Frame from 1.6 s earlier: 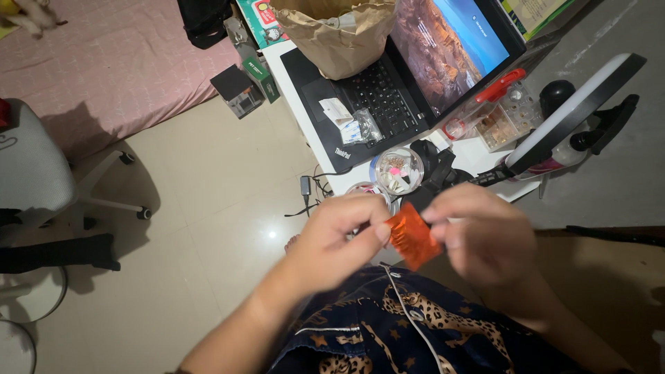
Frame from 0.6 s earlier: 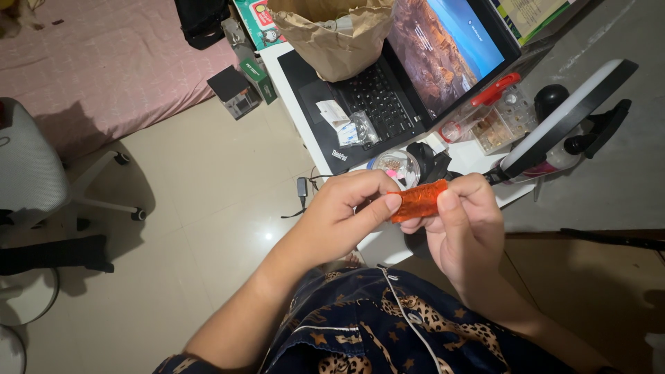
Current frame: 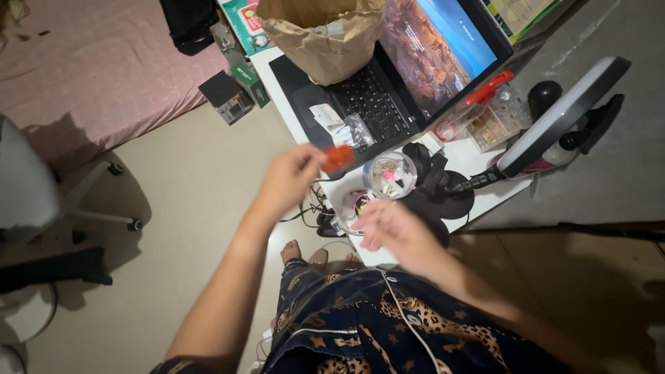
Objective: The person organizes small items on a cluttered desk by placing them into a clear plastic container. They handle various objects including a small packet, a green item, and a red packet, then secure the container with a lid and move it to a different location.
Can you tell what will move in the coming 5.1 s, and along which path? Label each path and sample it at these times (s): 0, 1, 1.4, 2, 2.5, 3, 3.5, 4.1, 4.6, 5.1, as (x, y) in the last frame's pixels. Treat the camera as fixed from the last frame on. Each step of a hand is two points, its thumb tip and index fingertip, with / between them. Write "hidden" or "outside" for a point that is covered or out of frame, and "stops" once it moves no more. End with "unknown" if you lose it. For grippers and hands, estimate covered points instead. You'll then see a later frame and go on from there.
small orange-red packet: (337, 159) (372, 89) stops
clear plastic jar with cables and blue label: (356, 211) (354, 212) (343, 208) (340, 216) (342, 223) (341, 224) (342, 223) (338, 216) stops
clear plastic jar with blue label: (391, 176) (391, 176) (391, 176) (391, 176) (365, 183) (373, 182) (352, 196) (346, 201) (348, 192) (364, 181)
left hand: (323, 158)/(325, 163) (361, 202)/(373, 184) (342, 203)/(348, 180) (358, 243)/(362, 212) (358, 244)/(333, 190) (360, 241)/(331, 185) (364, 238)/(323, 178) (366, 231)/(323, 177) (367, 233)/(324, 179) (358, 219)/(330, 190)
right hand: (375, 222)/(368, 215) (396, 196)/(395, 182) (368, 210)/(369, 195) (373, 187)/(379, 173) (391, 188)/(399, 178) (389, 206)/(405, 170) (369, 217)/(390, 183) (371, 214)/(380, 203) (369, 214)/(386, 191) (372, 209)/(395, 172)

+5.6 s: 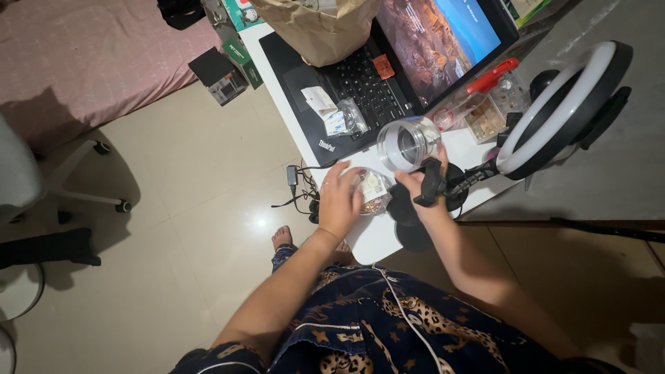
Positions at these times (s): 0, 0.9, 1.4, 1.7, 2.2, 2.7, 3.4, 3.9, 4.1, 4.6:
clear plastic jar with cables and blue label: (367, 192) (363, 200) (368, 201) (367, 200) (372, 201) (364, 202) (350, 206) (339, 223) (337, 200) (335, 215)
clear plastic jar with blue label: (408, 144) (400, 159) (412, 159) stops
round black jar lid: (402, 205) (402, 205) (409, 207) (418, 200) (429, 218) (391, 209) (359, 199) (353, 218) (361, 195) (360, 211)
left hand: (363, 190)/(360, 172) (373, 221)/(376, 196) (369, 228)/(375, 206) (365, 226)/(371, 209) (369, 222)/(377, 198) (359, 226)/(365, 198) (329, 213)/(337, 199) (322, 206)/(335, 212) (326, 201)/(324, 189) (320, 183)/(343, 184)
right hand: (400, 175)/(440, 146) (402, 172)/(407, 164) (401, 223)/(415, 184) (402, 220)/(422, 177) (411, 228)/(439, 189) (371, 232)/(391, 182) (341, 224)/(350, 179) (341, 242)/(341, 201) (346, 211)/(359, 167) (350, 236)/(352, 185)

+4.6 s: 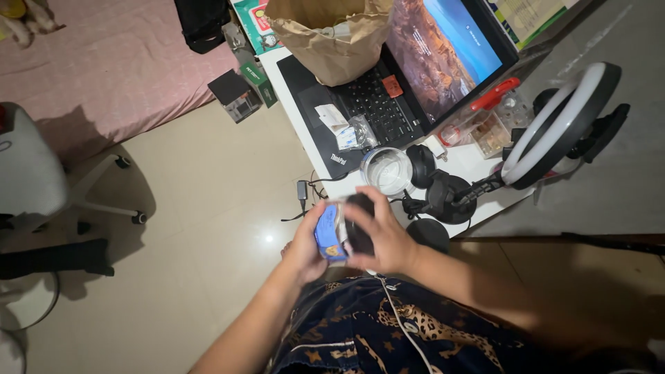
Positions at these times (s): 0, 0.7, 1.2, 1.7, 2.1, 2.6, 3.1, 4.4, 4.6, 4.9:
clear plastic jar with cables and blue label: (336, 231) (354, 188) (454, 209) outside outside outside outside hidden hidden hidden
clear plastic jar with blue label: (387, 171) (387, 171) (387, 171) (387, 171) (387, 171) hidden hidden (470, 254) (467, 262) (459, 294)
round black jar lid: (359, 225) (381, 182) (488, 225) outside outside outside outside hidden hidden hidden
round black jar lid: (427, 236) (427, 236) (427, 236) (427, 236) (427, 236) (427, 236) (427, 236) outside (552, 370) (488, 281)
left hand: (320, 200)/(343, 200) (342, 193)/(337, 163) (453, 206)/(472, 162) outside outside outside outside (412, 236)/(429, 225) (412, 245)/(423, 231) (414, 248)/(429, 213)
right hand: (351, 251)/(351, 200) (376, 192)/(372, 157) (473, 247)/(493, 202) outside outside outside outside (434, 291)/(483, 282) (423, 283)/(477, 261) (423, 259)/(457, 202)

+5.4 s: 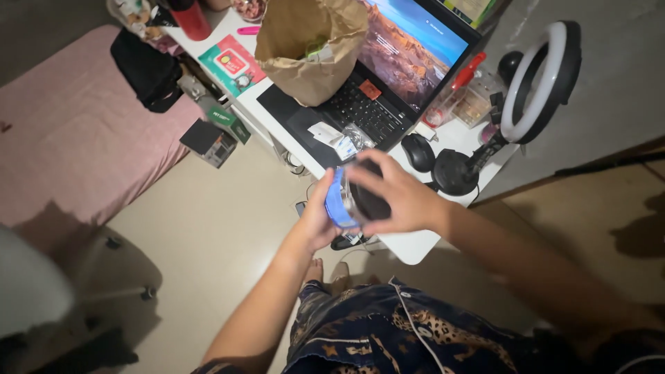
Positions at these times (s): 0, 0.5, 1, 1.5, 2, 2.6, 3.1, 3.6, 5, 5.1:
clear plastic jar with blue label: (345, 197) (339, 188) (239, 209) (120, 156) (117, 113) (172, 57) (192, 30) (232, 34) (239, 42) (239, 42)
round black jar lid: (368, 190) (358, 180) (211, 206) (68, 136) (149, 34) (150, 5) outside (231, 25) hidden hidden
black and red water bottle: (185, 15) (185, 15) (185, 15) (185, 15) (185, 15) (185, 15) (185, 15) (185, 15) outside outside
left hand: (327, 172)/(357, 180) (317, 176)/(325, 158) (226, 178)/(273, 181) (108, 132)/(163, 135) (74, 77)/(123, 76) (137, 29)/(179, 45) (194, 17)/(221, 39) (211, 44)/(221, 8) outside outside
right hand: (368, 237)/(351, 175) (352, 192)/(354, 145) (265, 244)/(219, 204) (134, 184)/(93, 125) (181, 37)/(174, 31) (169, 48)/(170, 7) (172, 18)/outside (242, 13)/(250, 28) outside outside

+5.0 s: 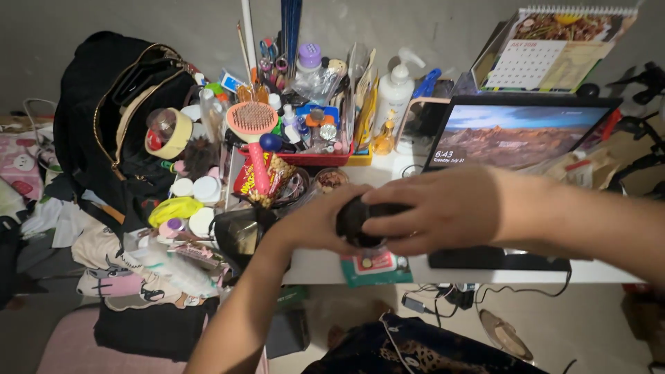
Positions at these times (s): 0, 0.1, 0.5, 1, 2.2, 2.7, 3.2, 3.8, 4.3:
brown paper bag: (566, 182) (566, 182) (566, 182) (566, 182) (566, 182) (566, 182) (566, 182) (533, 199) (553, 189)
black and red water bottle: (361, 222) (375, 209) (416, 148) (403, 143) (395, 141) stops
black pouch with white print: (242, 237) (242, 237) (242, 237) (242, 237) (260, 243) (276, 235) (270, 239) (270, 249) (270, 249)
left hand: (360, 255)/(373, 192) (376, 240)/(389, 179) (422, 173)/(404, 129) (416, 164)/(384, 133) (237, 239)/(231, 235) (253, 231)/(249, 228) (252, 240)/(232, 217) (377, 217)/(376, 186) (579, 205)/(580, 181)
right hand: (426, 229)/(391, 242) (439, 210)/(401, 220) (440, 156)/(410, 128) (406, 142)/(407, 121) (280, 213)/(276, 205) (290, 218)/(290, 210) (296, 233)/(286, 202) (577, 251)/(584, 242) (527, 247)/(549, 240)

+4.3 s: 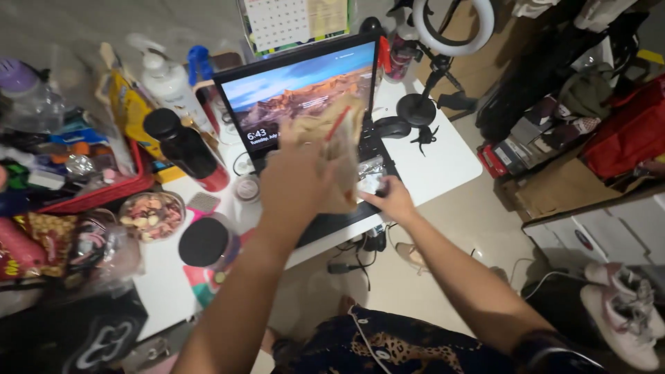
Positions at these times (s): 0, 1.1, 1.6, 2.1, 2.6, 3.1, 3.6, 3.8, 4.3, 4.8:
clear plastic jar with blue label: (213, 250) (213, 250) (213, 250) (213, 250) (213, 257) (174, 281) stops
round black jar lid: (204, 241) (204, 241) (204, 241) (204, 241) (206, 249) (160, 281) stops
brown paper bag: (327, 154) (69, 208) (78, 241) (110, 244) (92, 249) (106, 222) (62, 221) (56, 229) (41, 272) (81, 216)
bunch of small white and clear packets: (369, 178) (310, 182) (179, 234) (166, 241) stops
left hand: (335, 169)/(325, 146) outside outside (25, 258)/(18, 203) (10, 259)/outside (21, 244)/(17, 187) outside outside outside outside/(4, 174)
right hand: (365, 197)/(382, 182) (329, 168)/(335, 164) (227, 202)/(236, 184) (276, 235)/(280, 215) (233, 278)/(221, 254) (255, 258)/(242, 234) (307, 240)/(296, 219) (322, 235)/(312, 213) (337, 220)/(330, 200) (352, 211)/(346, 194)

